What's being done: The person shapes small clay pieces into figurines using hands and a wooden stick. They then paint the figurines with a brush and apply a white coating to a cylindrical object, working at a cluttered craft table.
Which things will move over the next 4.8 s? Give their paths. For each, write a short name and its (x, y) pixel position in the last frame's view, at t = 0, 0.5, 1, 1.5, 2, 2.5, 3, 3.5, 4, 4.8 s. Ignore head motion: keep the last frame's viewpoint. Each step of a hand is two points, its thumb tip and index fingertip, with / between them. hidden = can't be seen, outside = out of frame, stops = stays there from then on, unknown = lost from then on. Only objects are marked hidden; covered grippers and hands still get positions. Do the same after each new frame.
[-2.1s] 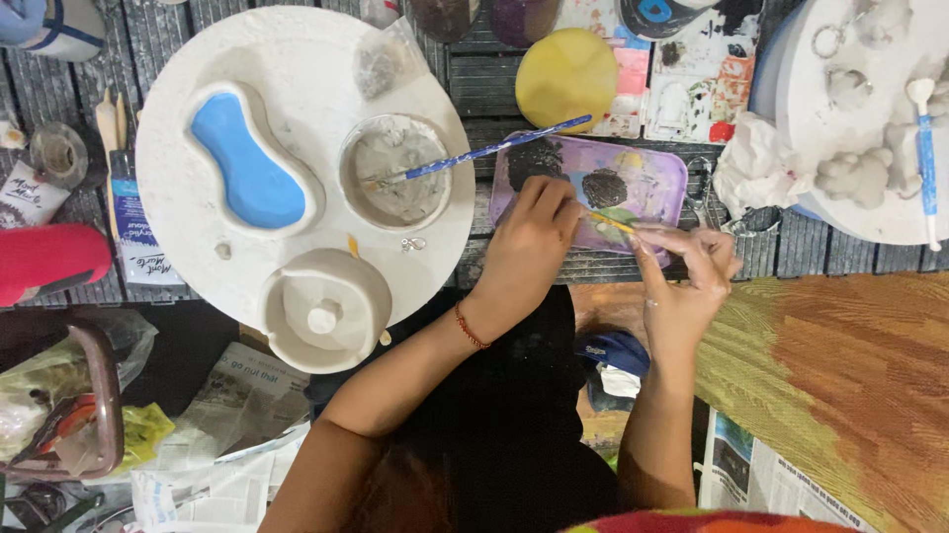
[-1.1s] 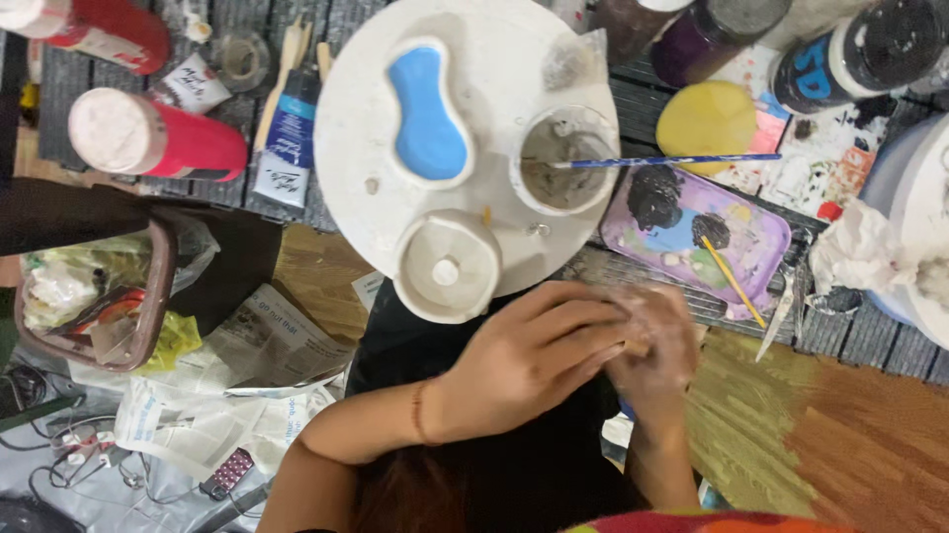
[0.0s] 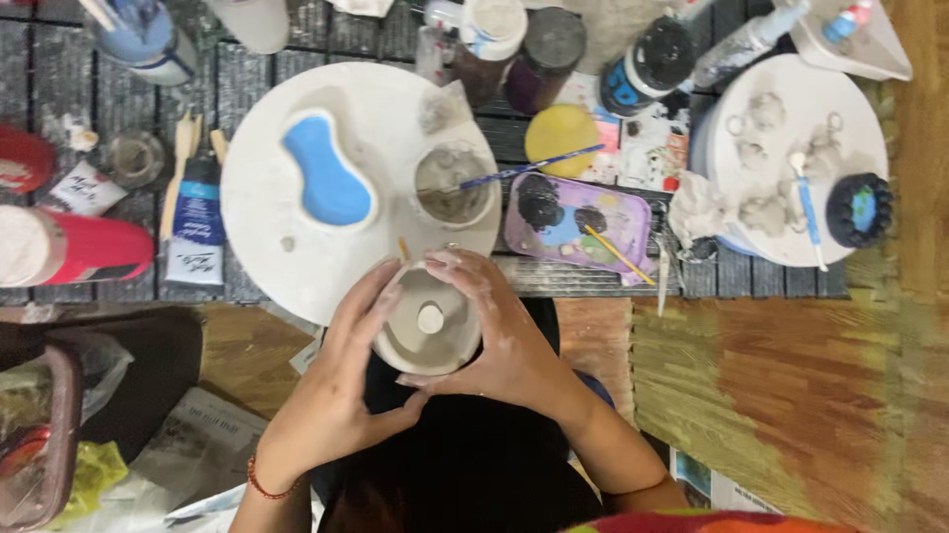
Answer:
round clay dish with center knob: (429, 318) (434, 293) (384, 62) (392, 87) (436, 132) stops
bone-shaped clay piece: hidden hidden hidden hidden hidden (803, 220) (777, 287) (671, 316) (567, 324) (528, 339)
left hand: (427, 399)/(404, 286) (466, 367)/(389, 213) (397, 136)/outside (399, 159)/outside (722, 190)/(721, 181) (784, 194)/(800, 179) (774, 294)/(816, 262) (627, 327)/(651, 290) (549, 338)/(554, 320) (517, 353)/(524, 328)
right hand: (414, 388)/(432, 263) (439, 390)/(453, 232) (396, 130)/outside (415, 104)/(410, 40) (739, 205)/(758, 202) (834, 231)/(839, 232) (774, 295)/(779, 284) (647, 317)/(683, 296) (593, 325)/(573, 299) (529, 352)/(547, 347)

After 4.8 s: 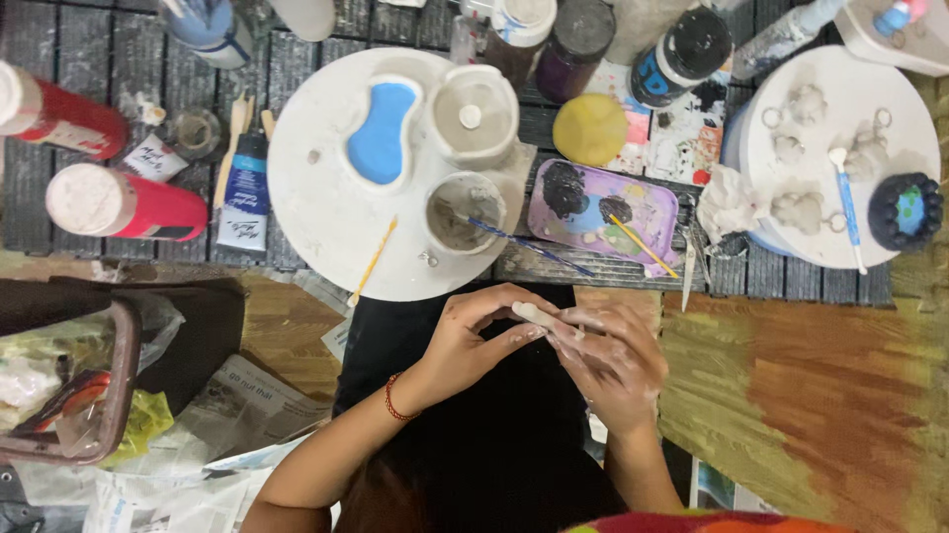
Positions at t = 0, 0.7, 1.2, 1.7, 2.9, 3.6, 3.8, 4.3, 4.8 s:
bone-shaped clay piece: (549, 321) (824, 220) hidden hidden hidden hidden hidden hidden hidden
tall clay-smeared plastic cup: (644, 24) (644, 24) (644, 24) outside (476, 320) (455, 348) stops
flat wooden stick: outside outside outside outside (537, 350) (417, 373) (432, 376) (427, 369) (421, 367)
left hand: (536, 336)/(545, 311) (730, 291)/(739, 223) (725, 288)/(761, 223) (671, 70)/outside (442, 290)/(388, 213) (437, 334)/(368, 302) (449, 335)/(384, 306) (448, 337)/(366, 311) (431, 320)/(360, 303)
right hand: (549, 335)/(567, 328) (813, 226)/(839, 217) (758, 196)/(796, 177) outside (497, 500)/(474, 348) (444, 421)/(415, 392) (448, 417)/(429, 387) (482, 421)/(453, 398) (456, 400)/(426, 388)

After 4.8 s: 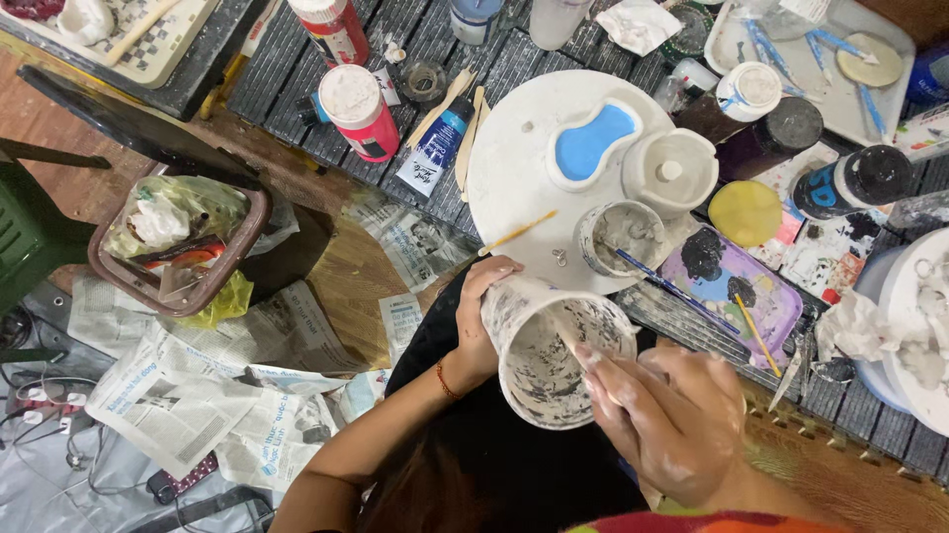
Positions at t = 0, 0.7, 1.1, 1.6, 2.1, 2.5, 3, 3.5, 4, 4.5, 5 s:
tall clay-smeared plastic cup: (555, 351) (561, 355) (563, 361) (563, 360) (569, 359) (565, 371) (561, 376) (570, 369) (571, 386) (564, 388) (553, 361)
flat wooden stick: (568, 336) hidden hidden hidden hidden hidden hidden hidden hidden hidden (559, 359)
left hand: (543, 315)/(504, 270) (566, 332)/(524, 281) (557, 339)/(530, 287) (556, 337)/(529, 288) (552, 332)/(536, 276) (557, 347)/(547, 292) (560, 344)/(553, 304) (566, 348)/(561, 299) (550, 365)/(557, 313) (544, 373)/(560, 316) (553, 350)/(551, 293)
right hand: (591, 376)/(589, 348) (585, 360)/(572, 326) (582, 360)/(580, 339) (585, 358)/(582, 334) (597, 364)/(589, 335) (594, 387)/(587, 351) (617, 402)/(589, 361) (614, 391)/(592, 355) (616, 397)/(594, 373) (640, 423)/(602, 391) (602, 417)/(586, 384)

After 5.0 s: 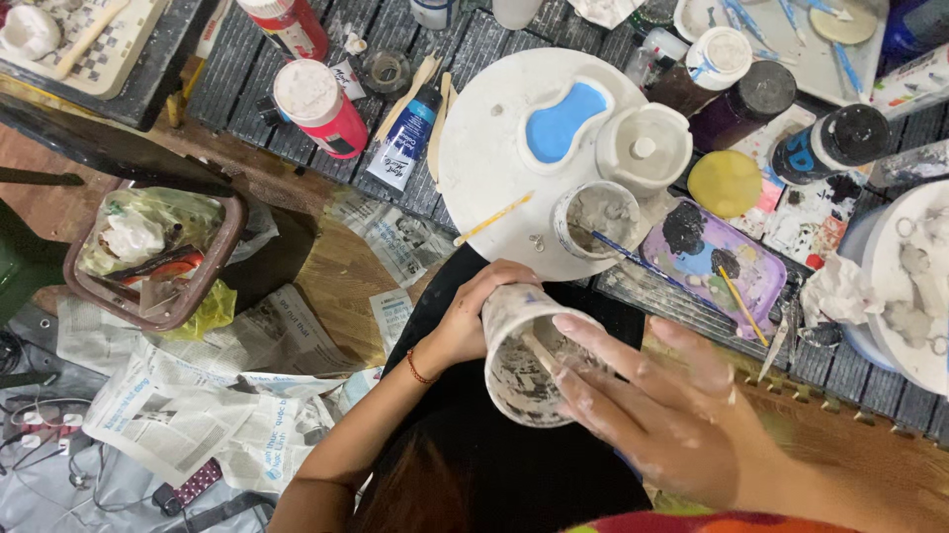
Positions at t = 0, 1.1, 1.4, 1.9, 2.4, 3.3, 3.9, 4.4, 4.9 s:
tall clay-smeared plastic cup: (537, 352) (566, 379) (556, 372) (533, 333) (537, 292) (544, 293) (531, 301) (535, 315) (527, 313)
flat wooden stick: (540, 352) hidden hidden hidden hidden hidden hidden hidden (551, 326)
left hand: (540, 339)/(533, 282) (540, 373)/(554, 304) (502, 383)/(539, 292) (486, 254)/(504, 234) (459, 270)/(477, 231) (472, 212)/(522, 231) (485, 214)/(516, 239) (500, 224)/(537, 246) (495, 224)/(527, 249)
right hand: (586, 408)/(567, 377) (597, 393)/(569, 371) (597, 396)/(572, 358) (585, 347)/(575, 323) (556, 309)/(533, 279) (615, 336)/(594, 297) (587, 339)/(567, 307) (604, 359)/(575, 319) (611, 373)/(571, 319)

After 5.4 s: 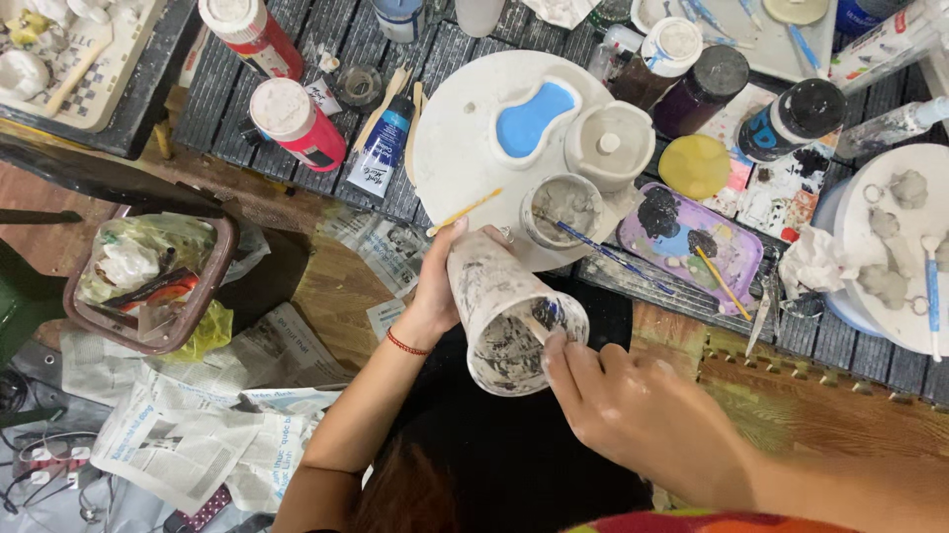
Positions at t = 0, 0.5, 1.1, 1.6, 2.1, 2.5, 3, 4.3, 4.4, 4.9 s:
tall clay-smeared plastic cup: (512, 312) (498, 313) (485, 291) (461, 275) (475, 291) (484, 295) (467, 299) (469, 282) (467, 283) (485, 295)
flat wooden stick: (535, 329) (512, 319) hidden hidden hidden hidden hidden hidden hidden hidden
left hand: (461, 217)/(504, 246) (439, 237)/(459, 245) (410, 248)/(432, 243) (381, 233)/(400, 229) (412, 242)/(432, 244) (425, 259)/(443, 261) (400, 263)/(416, 262) (398, 259)/(413, 258) (395, 263)/(407, 261) (406, 265)/(426, 266)
right hand: (605, 384)/(559, 329) (569, 371)/(538, 327) (517, 329)/(496, 303) (512, 299)/(510, 281) (527, 323)/(511, 291) (498, 311)/(486, 302) (496, 319)/(480, 304) (505, 296)/(497, 284) (471, 293)/(449, 269) (483, 304)/(466, 286)

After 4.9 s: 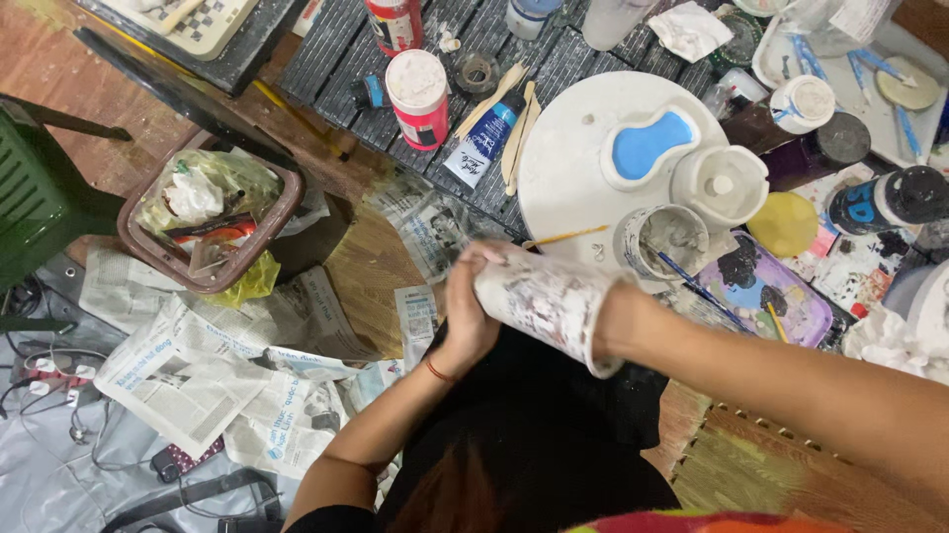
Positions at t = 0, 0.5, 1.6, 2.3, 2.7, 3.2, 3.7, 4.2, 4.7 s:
tall clay-smeared plastic cup: (550, 305) (532, 298) (544, 327) (550, 322) (591, 357) (591, 335) (584, 319) (606, 326) (608, 346)
left hand: (477, 257)/(498, 262) (458, 248)/(478, 253) (506, 248)/(505, 253) (504, 249)/(531, 243) (528, 271)/(544, 270) (515, 277)/(550, 266) (511, 275)/(526, 265) (528, 247)/(548, 262) (542, 266)/(568, 265)
right hand: (543, 313)/(526, 291) (593, 326)/(585, 307) (592, 362)/(588, 346) (587, 362)/(589, 352) (599, 410)/(587, 392) (627, 402)/(601, 374) (609, 345)/(581, 310) (627, 343)/(611, 314) (658, 393)/(640, 370)

